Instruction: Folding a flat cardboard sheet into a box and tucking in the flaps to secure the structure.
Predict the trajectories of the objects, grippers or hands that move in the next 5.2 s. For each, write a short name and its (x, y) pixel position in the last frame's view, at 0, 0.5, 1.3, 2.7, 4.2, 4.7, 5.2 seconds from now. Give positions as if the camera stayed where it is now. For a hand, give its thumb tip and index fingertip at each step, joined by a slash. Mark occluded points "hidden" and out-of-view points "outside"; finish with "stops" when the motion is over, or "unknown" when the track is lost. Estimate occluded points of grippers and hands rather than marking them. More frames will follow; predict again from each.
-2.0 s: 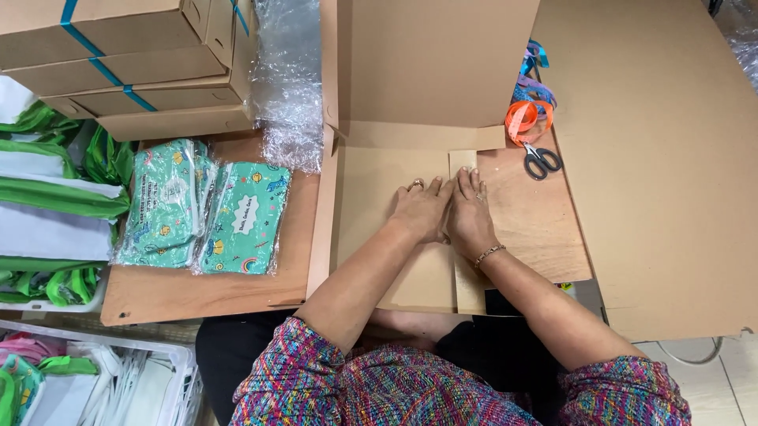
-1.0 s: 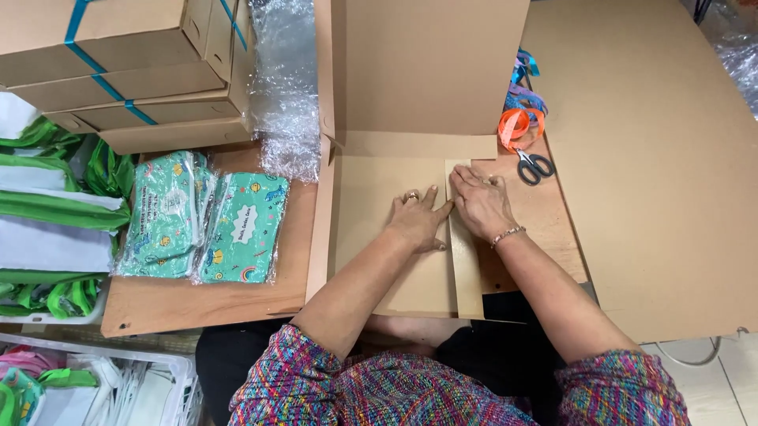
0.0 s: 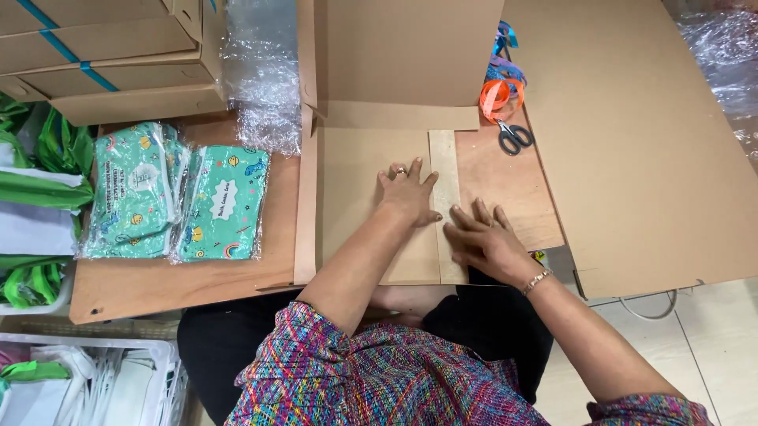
brown cardboard box blank: (388, 122) (388, 122) (390, 126) (391, 120) (394, 100) stops
left hand: (439, 215)/(433, 177) (437, 219)/(432, 177) (439, 222)/(435, 180) (440, 219)/(435, 178) (448, 181)/(439, 150) stops
right hand: (454, 258)/(444, 228) (448, 187)/(439, 166) (457, 259)/(453, 219) (472, 116)/(476, 120) (476, 201)/(493, 166) (485, 232)/(494, 169) (463, 186)/(487, 119)

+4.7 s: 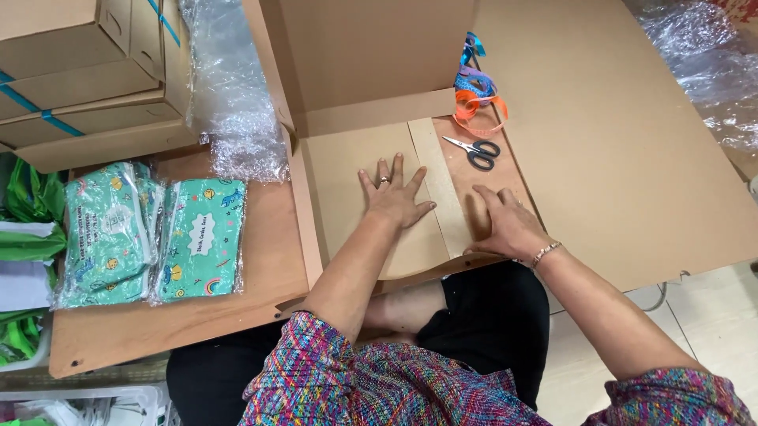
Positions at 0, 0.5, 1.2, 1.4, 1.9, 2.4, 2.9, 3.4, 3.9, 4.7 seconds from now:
brown cardboard box blank: (373, 123) (374, 125) (371, 126) (369, 127) (368, 127) (368, 127) (371, 124) (372, 136) (376, 133) (378, 139)
left hand: (432, 202)/(421, 171) (431, 204)/(422, 172) (430, 204)/(420, 172) (430, 204)/(420, 173) (428, 205)/(418, 173) (427, 203)/(417, 171) (433, 194)/(416, 159) (474, 241)/(471, 246) (483, 274)/(486, 269) (473, 255)/(478, 251)
right hand: (471, 251)/(476, 187) (445, 206)/(465, 137) (475, 158)/(488, 152) (478, 156)/(497, 154) (446, 176)/(438, 149) (462, 216)/(441, 195) (516, 236)/(501, 225) (496, 242)/(487, 239) (502, 232)/(498, 228) (530, 247)/(524, 242)

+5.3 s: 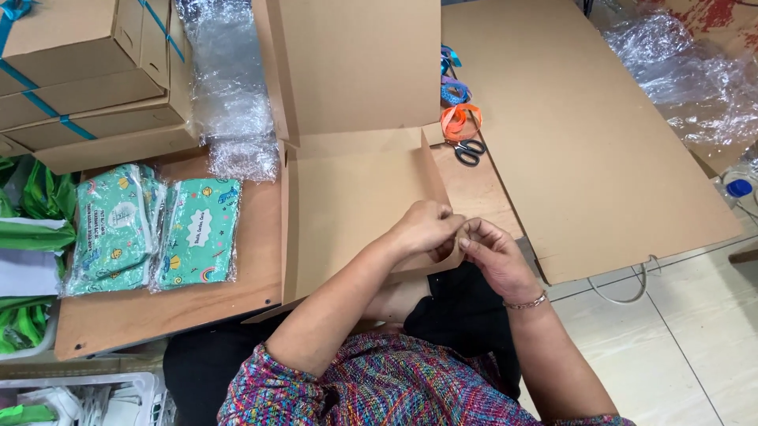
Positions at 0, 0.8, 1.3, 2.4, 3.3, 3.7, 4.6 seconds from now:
brown cardboard box blank: (359, 147) (355, 145) (353, 145) (352, 141) (365, 154) (369, 146) (365, 189)
left hand: (460, 227)/(450, 245) (456, 248)/(435, 246) (463, 229)/(451, 247) (462, 256)/(448, 260) (316, 198)/(304, 188) (300, 205)/(295, 187) (356, 208)/(347, 194)
right hand: (462, 239)/(461, 234) (450, 224)/(445, 227) (444, 256)/(450, 237) (453, 273)/(457, 276) (449, 223)/(457, 217) (459, 223)/(462, 208) (450, 203)/(459, 194)

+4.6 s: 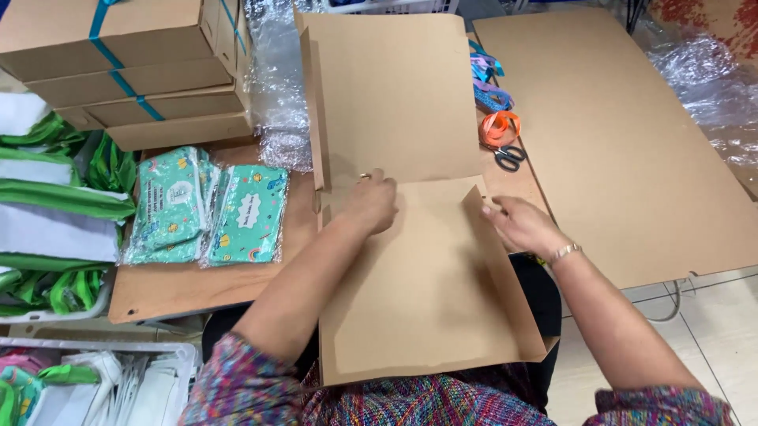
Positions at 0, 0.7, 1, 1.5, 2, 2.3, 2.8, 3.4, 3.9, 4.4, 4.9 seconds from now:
brown cardboard box blank: (403, 189) (401, 185) (403, 182) (404, 175) (408, 173) (405, 174) (388, 183) (382, 185) (375, 177) stops
left hand: (392, 207)/(384, 193) (430, 210)/(414, 184) (432, 210)/(416, 182) (431, 210)/(416, 180) (429, 206)/(416, 180) (449, 105)/(450, 87) (481, 86)/(489, 63) (503, 94)/(490, 82) (506, 128)/(507, 93) (443, 216)/(451, 167) (452, 171)/(437, 161)
right hand: (486, 209)/(494, 202) (470, 155)/(472, 151) (466, 159)/(477, 149) (462, 136)/(477, 133) (465, 106)/(478, 100) (489, 123)/(495, 111) (489, 120)/(495, 122) (477, 142)/(485, 137) (476, 146)/(483, 148) (458, 139)/(464, 152) (460, 140)/(462, 141)

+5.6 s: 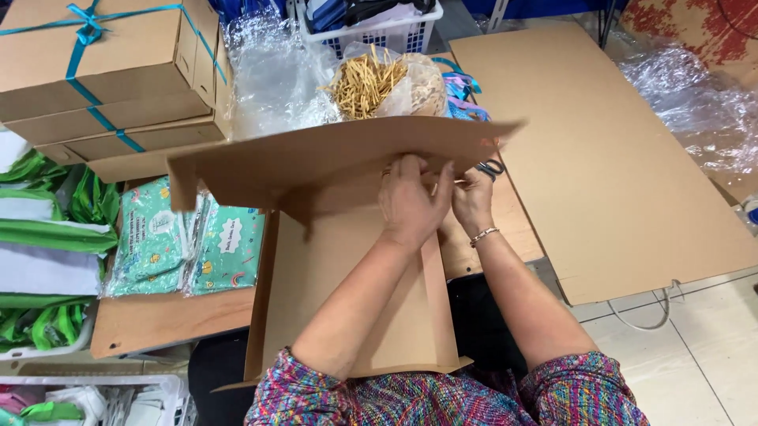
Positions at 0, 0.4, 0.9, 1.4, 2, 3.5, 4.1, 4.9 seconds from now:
brown cardboard box blank: (352, 207) (392, 189) (447, 176) (482, 163) (440, 161) (403, 169) stops
left hand: (454, 171)/(425, 169) (429, 230)/(400, 227) (475, 338)/(461, 313) (443, 298)/(441, 293) (317, 195)/(318, 198) (397, 248)/(395, 243) (410, 238)/(410, 241) (418, 233)/(408, 218)
right hand: (440, 173)/(442, 175) (486, 157)/(490, 161) (566, 135)/(568, 147) (642, 184)/(639, 198) (491, 228)/(492, 226) (470, 265)/(466, 258) (480, 256)/(483, 262) (480, 250)/(493, 253)

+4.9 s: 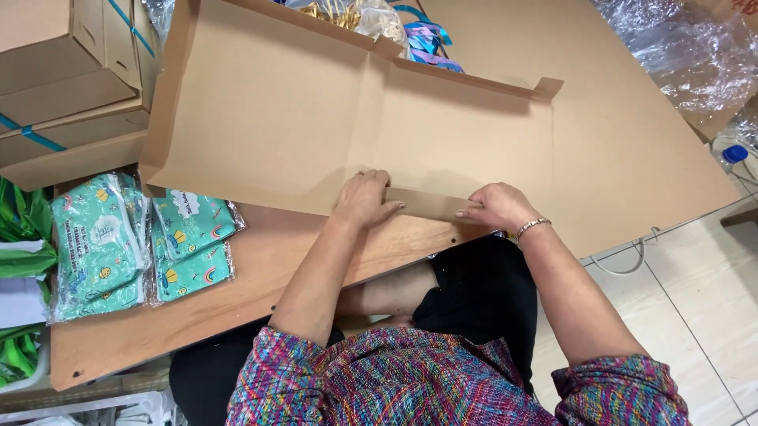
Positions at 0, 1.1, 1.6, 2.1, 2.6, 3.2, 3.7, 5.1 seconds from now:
left hand: (396, 205)/(384, 189) (424, 246)/(419, 209) (425, 247)/(418, 208) (428, 242)/(414, 209) (428, 242)/(415, 208) (429, 239)/(425, 210) (430, 241)/(425, 209) (412, 242)/(416, 207)
right hand: (462, 216)/(475, 217) (436, 221)/(438, 213) (429, 232)/(430, 212) (509, 208)/(547, 186) (507, 221)/(516, 204) (432, 248)/(441, 226) (465, 240)/(480, 211) (410, 236)/(424, 206)

